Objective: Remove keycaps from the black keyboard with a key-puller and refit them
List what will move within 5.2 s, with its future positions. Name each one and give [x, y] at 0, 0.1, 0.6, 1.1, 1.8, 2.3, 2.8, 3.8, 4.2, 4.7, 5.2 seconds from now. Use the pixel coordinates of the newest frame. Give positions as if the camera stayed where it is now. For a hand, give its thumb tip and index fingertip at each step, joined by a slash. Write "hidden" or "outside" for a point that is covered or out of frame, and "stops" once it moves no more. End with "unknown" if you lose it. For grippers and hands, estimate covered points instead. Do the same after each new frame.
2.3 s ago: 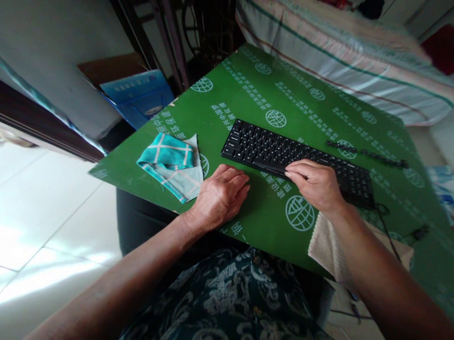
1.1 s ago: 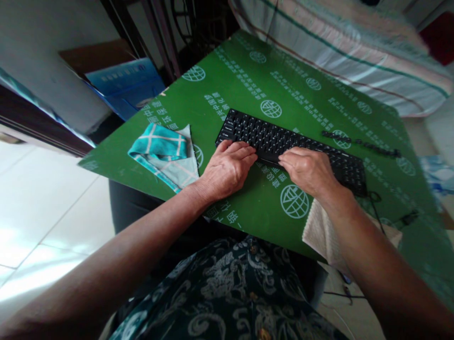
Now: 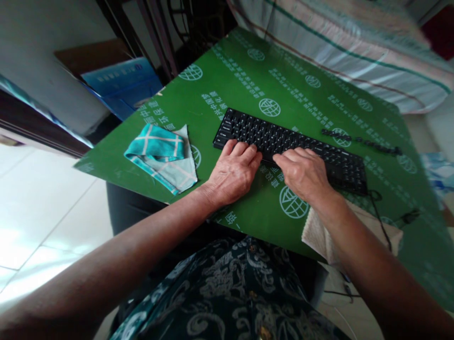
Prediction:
right hand: [282, 162]/[277, 164] [281, 163]/[275, 162] [281, 165]/[274, 161] [281, 164]/[274, 163] [276, 166]/[271, 158] [274, 168]/[271, 161] [279, 167]/[277, 159] [278, 169]/[275, 162] [283, 170]/[282, 162] [282, 170]/[280, 164] [285, 167]/[282, 161]

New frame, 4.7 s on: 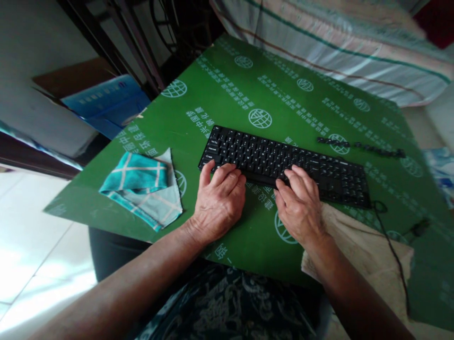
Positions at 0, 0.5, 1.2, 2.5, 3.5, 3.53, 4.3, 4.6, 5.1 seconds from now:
left hand: [242, 189]/[248, 180] [243, 189]/[246, 178] [243, 189]/[246, 179] [226, 228]/[228, 219] [244, 203]/[246, 182] [244, 201]/[246, 181] [246, 196]/[248, 181] [243, 196]/[244, 183] [239, 198]/[240, 183]
right hand: [279, 191]/[275, 183] [281, 188]/[278, 181] [276, 190]/[274, 181] [262, 194]/[259, 182] [284, 186]/[280, 178] [283, 187]/[278, 178] [275, 189]/[271, 181] [259, 191]/[256, 179] [263, 189]/[259, 176]

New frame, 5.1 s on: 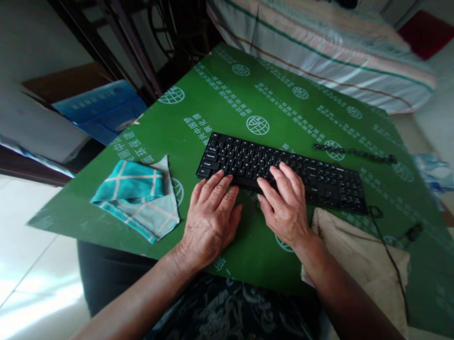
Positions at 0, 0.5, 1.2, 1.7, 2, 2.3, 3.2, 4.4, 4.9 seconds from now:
left hand: [239, 206]/[239, 191] [232, 211]/[232, 195] [229, 208]/[230, 194] [229, 207]/[229, 193] [233, 208]/[234, 189] [241, 205]/[239, 183] [241, 204]/[238, 180] [239, 202]/[236, 179] [239, 203]/[235, 178]
right hand: [262, 197]/[258, 184] [259, 198]/[256, 184] [266, 196]/[266, 183] [275, 194]/[272, 188] [281, 195]/[277, 190] [278, 196]/[275, 190] [283, 193]/[280, 185] [291, 191]/[285, 185] [282, 196]/[277, 189]

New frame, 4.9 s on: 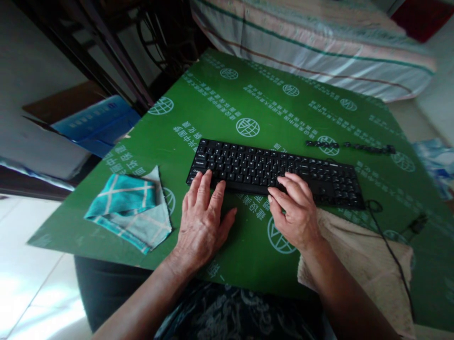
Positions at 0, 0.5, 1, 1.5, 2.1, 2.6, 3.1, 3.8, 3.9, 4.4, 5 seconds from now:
left hand: [231, 208]/[225, 183] [231, 209]/[228, 185] [231, 209]/[226, 183] [231, 208]/[226, 184] [230, 208]/[225, 182] [225, 214]/[217, 190] [216, 243]/[212, 224] stops
right hand: [274, 198]/[268, 192] [272, 200]/[266, 193] [272, 199]/[268, 188] [271, 200]/[267, 192] [264, 202]/[262, 193] [262, 203]/[261, 189] [261, 202]/[259, 190] [245, 206]/[246, 186] [240, 207]/[241, 186] [222, 209]/[222, 186] [220, 207]/[219, 187]

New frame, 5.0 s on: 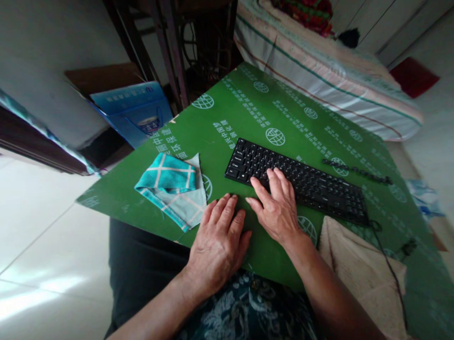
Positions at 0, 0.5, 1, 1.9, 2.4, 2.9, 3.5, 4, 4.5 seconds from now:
left hand: [247, 230]/[245, 214] [247, 229]/[245, 213] [242, 226]/[244, 211] [266, 199]/[263, 174] [265, 199]/[261, 174] [258, 195]/[260, 176] [256, 195]/[261, 179] [257, 196]/[261, 181] [260, 198]/[263, 183]
right hand: [250, 199]/[252, 180] [255, 198]/[257, 179] [289, 200]/[294, 186] [292, 199]/[296, 190] [294, 200]/[293, 193] [294, 200]/[292, 191] [289, 201]/[287, 190] [282, 200]/[280, 188] [278, 200]/[276, 187]

